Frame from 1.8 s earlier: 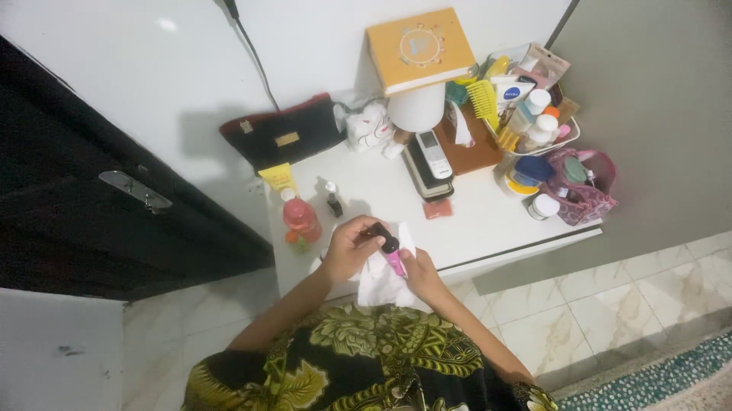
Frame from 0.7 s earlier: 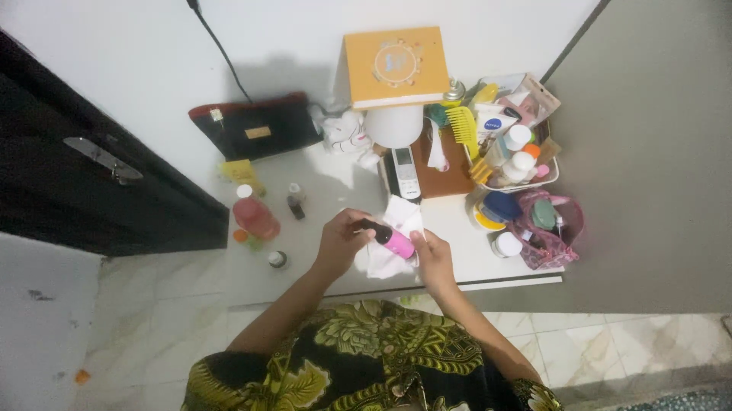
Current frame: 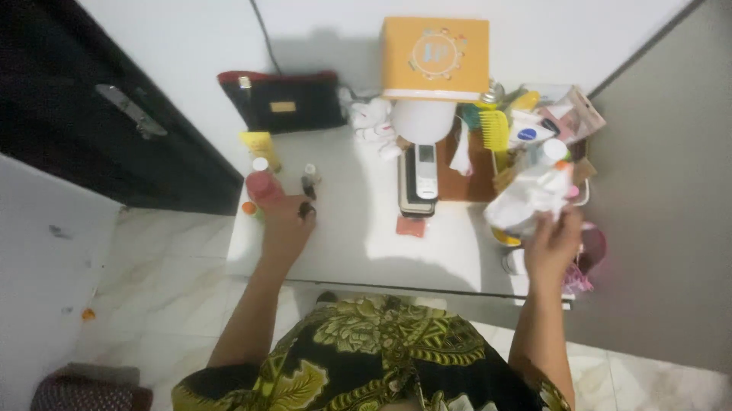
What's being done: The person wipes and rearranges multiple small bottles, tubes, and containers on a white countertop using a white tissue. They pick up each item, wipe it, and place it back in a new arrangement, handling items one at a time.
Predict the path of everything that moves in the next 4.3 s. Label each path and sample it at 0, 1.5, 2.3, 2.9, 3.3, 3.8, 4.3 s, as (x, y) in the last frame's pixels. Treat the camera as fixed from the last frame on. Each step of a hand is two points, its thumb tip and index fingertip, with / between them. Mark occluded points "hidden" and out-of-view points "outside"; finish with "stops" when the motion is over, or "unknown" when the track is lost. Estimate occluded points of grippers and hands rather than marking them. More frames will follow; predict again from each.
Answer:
white tissue: (528, 196) (468, 225) (376, 216) (344, 240) (389, 225) (396, 241) (452, 236)
dark blue oval container: hidden (450, 239) (340, 226) (325, 240) (365, 242) (397, 250) (427, 258)
left hand: (311, 211)/(310, 200) (378, 254)/(388, 241) (354, 235)/(352, 220) (354, 256)/(350, 238) (377, 258)/(369, 234) (411, 251)/(407, 228) (432, 267)/(429, 242)
right hand: (548, 214)/(551, 212) (445, 249)/(472, 229) (367, 249)/(362, 232) (361, 271)/(337, 242) (409, 261)/(388, 237) (417, 271)/(394, 250) (459, 274)/(449, 258)

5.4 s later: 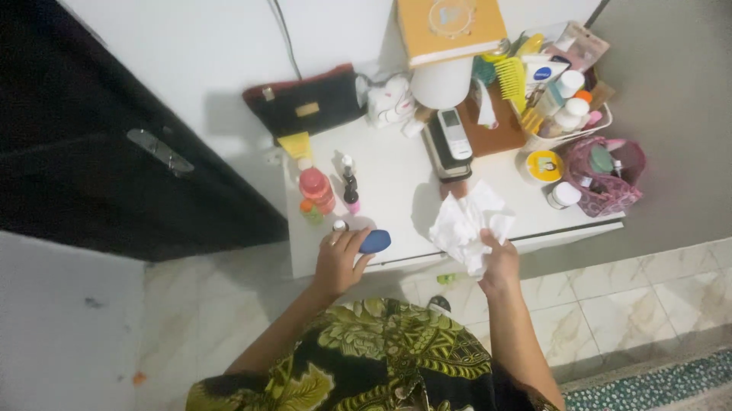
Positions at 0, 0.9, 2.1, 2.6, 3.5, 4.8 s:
white tissue: (470, 225) (605, 138) (606, 50) (510, 175) (430, 186) (450, 176)
dark blue oval container: (373, 242) (360, 224) (365, 218) stops
white and light blue tube: (550, 98) (550, 98) (572, 76) (459, 208) (414, 221) (480, 176)
left hand: (374, 255)/(370, 228) (356, 225)/(350, 228) (395, 239)/(400, 226) (433, 241)/(437, 212) (403, 249)/(410, 239) (464, 207)/(433, 188)
right hand: (482, 225)/(478, 226) (618, 144)/(620, 136) (613, 65)/(607, 53) (515, 185)/(502, 160) (435, 219)/(419, 203) (473, 195)/(468, 192)

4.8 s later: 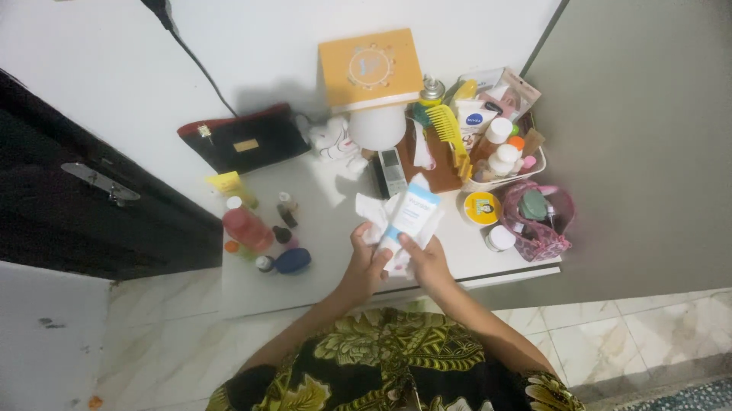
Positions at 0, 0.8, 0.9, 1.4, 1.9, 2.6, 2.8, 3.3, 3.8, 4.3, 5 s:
white tissue: (380, 217) (368, 257) (367, 262) (359, 261) (379, 246) (514, 209) (535, 158) (465, 100) (517, 73) (432, 176) (314, 280)
white and light blue tube: (409, 217) (346, 237) (345, 243) (303, 258) (277, 271) (241, 270) (241, 273) (239, 265) stops
white Nivea tube: (474, 120) (474, 120) (474, 120) (474, 120) (474, 120) (474, 120) (474, 120) (483, 110) (494, 99) (401, 221) (352, 229)
left hand: (389, 248)/(368, 226) (325, 266)/(317, 236) (326, 273)/(316, 240) (315, 301)/(306, 258) (289, 290)/(287, 270) (258, 276)/(247, 265) (255, 280)/(241, 264) (259, 290)/(216, 296) (330, 258)/(321, 251) (386, 266)/(387, 232) (334, 287)/(342, 282)
right hand: (399, 237)/(398, 233) (332, 278)/(334, 273) (331, 281)/(334, 278) (334, 296)/(346, 288) (358, 250)/(392, 252) (530, 198)/(537, 199) (525, 153)/(548, 152) (493, 113)/(488, 106) (543, 88)/(545, 94) (424, 195)/(433, 180) (315, 304)/(309, 266)

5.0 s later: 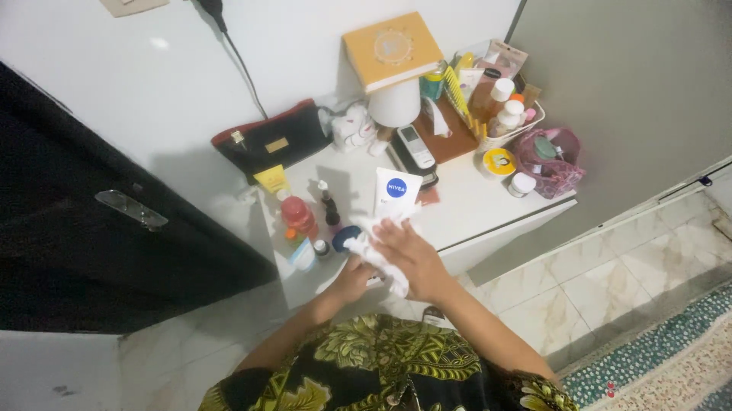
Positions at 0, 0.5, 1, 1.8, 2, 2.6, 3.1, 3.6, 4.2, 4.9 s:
white tissue: (377, 253) (384, 202) (424, 182) (462, 184) (441, 189) (395, 221) (415, 211) (463, 210) (523, 116) (454, 75)
white Nivea tube: (392, 208) (384, 243) (409, 222) (437, 193) (413, 198) (388, 239) (329, 276) (315, 274) (315, 276) (328, 266)
left hand: (385, 266)/(391, 260) (380, 272)/(383, 248) (397, 260)/(386, 225) (428, 227)/(411, 204) (428, 226)/(402, 206) (390, 255)/(375, 241) (341, 285)/(322, 276) (337, 283)/(317, 279) (327, 287)/(312, 301) (378, 278)/(382, 278)
right hand: (382, 276)/(370, 241) (414, 216)/(392, 193) (436, 200)/(416, 196) (429, 205)/(433, 207) (415, 215)/(419, 212) (389, 262)/(391, 247) (396, 223)/(420, 205) (456, 211)/(472, 202) (526, 131)/(531, 112) (478, 79)/(475, 78)

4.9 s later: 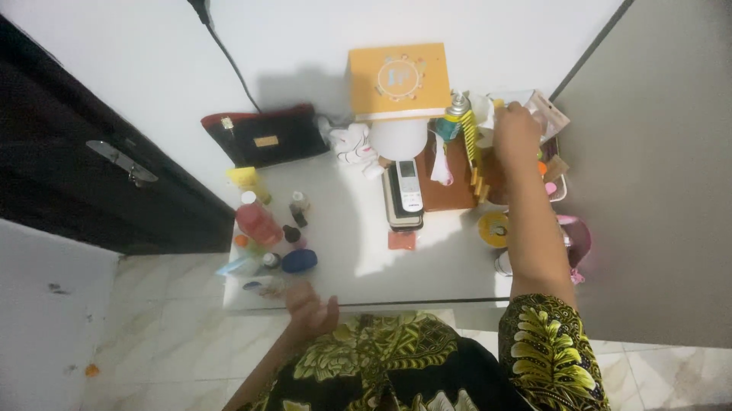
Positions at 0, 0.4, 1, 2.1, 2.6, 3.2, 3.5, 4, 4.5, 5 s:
white tissue: (483, 112) (508, 98) (427, 199) (357, 246) (388, 237) (399, 245) (404, 237) (440, 230) (461, 258) (480, 278)
white tube with teal cap: (495, 129) (499, 126) (393, 252) (340, 282) (362, 257) (379, 254) (330, 224) (273, 160) (286, 164) (280, 168)
left hand: (329, 298)/(330, 301) (353, 285)/(356, 286) (380, 266)/(390, 249) (322, 296)/(337, 281) (346, 281)/(344, 254) (380, 249)/(372, 226) (335, 218)/(330, 207) (267, 148)/(274, 148) (284, 154)/(279, 146) (279, 156)/(280, 150)
right hand: (507, 125)/(504, 122) (537, 120)/(534, 114) (423, 213)/(431, 185) (379, 251)/(363, 241) (386, 253)/(376, 244) (380, 272)/(394, 271) (394, 254)/(408, 244) (427, 243)/(447, 228) (445, 266)/(472, 256) (459, 280)/(491, 275)

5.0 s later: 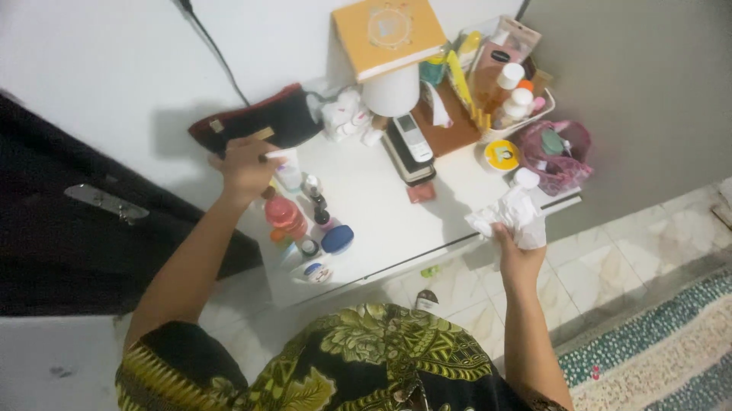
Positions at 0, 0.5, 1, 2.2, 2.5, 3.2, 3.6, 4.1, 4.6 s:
white tissue: (512, 215) (570, 129) (518, 28) (496, 104) (464, 144) (371, 272) (443, 189) (383, 211) (462, 212)
pink Vaseline tube: (496, 63) (496, 63) (496, 63) (458, 173) (421, 199) (393, 224) (397, 229) (415, 207) (433, 207)
left hand: (280, 156)/(278, 150) (274, 161)/(269, 145) (264, 234)/(259, 222) (447, 235)/(430, 191) (418, 254)/(415, 216) (383, 290)/(389, 264) (389, 288)/(388, 251) (424, 259)/(406, 228) (426, 245)/(397, 216)
right hand: (494, 222)/(521, 209) (553, 143)/(560, 144) (531, 56)/(538, 52) (502, 129)/(500, 127) (462, 145)/(462, 134) (391, 302)/(363, 261) (440, 193)/(433, 183) (439, 214)/(423, 211) (429, 225)/(431, 209)

